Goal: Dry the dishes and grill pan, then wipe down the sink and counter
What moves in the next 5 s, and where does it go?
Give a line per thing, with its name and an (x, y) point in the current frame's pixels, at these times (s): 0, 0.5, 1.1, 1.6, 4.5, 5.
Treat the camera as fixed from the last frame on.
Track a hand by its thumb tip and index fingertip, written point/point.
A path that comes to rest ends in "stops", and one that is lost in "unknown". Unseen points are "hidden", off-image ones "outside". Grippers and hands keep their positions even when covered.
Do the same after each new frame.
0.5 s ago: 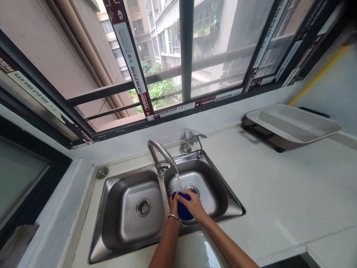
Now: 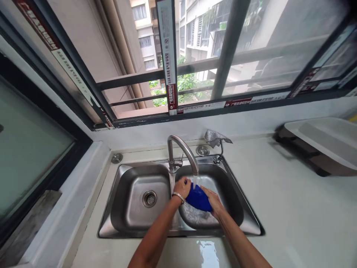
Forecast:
blue cloth: (197, 198) (208, 219) (209, 219) (210, 218) (211, 198) (215, 203)
left hand: (188, 177)/(190, 179) (183, 163)/(190, 158) (181, 161)/(184, 158) (180, 158)/(186, 154) unknown
right hand: (202, 187)/(200, 192) (211, 209)/(216, 220) (212, 207)/(215, 218) (211, 206)/(212, 215) (211, 182)/(209, 186) (213, 185)/(210, 189)

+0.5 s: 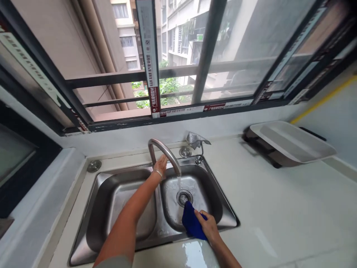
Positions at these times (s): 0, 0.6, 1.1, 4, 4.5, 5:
blue cloth: (192, 222) (194, 222) (194, 221) (194, 201) (199, 205) (198, 196)
right hand: (194, 211)/(200, 221) (195, 209)/(199, 219) (194, 208)/(196, 217) (194, 184)/(192, 188) (196, 187)/(193, 191) (207, 174)/(204, 182)

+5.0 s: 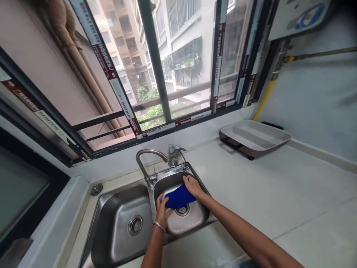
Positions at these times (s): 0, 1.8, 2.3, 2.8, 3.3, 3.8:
blue cloth: (180, 197) (171, 192) (172, 183) (175, 192) (183, 207) (176, 210)
right hand: (184, 177)/(184, 185) (169, 195)/(172, 198) (172, 196)/(173, 195) (175, 198)/(173, 193) (179, 199)/(172, 203) unknown

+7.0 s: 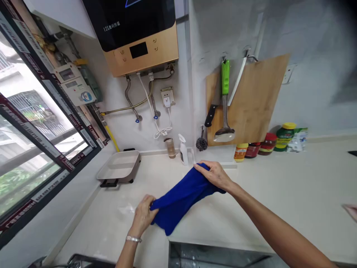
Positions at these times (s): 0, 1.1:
blue cloth: (181, 198) (196, 221)
left hand: (157, 207)/(157, 206) (188, 235)/(191, 237)
right hand: (195, 166)/(200, 173) (193, 210)/(190, 204)

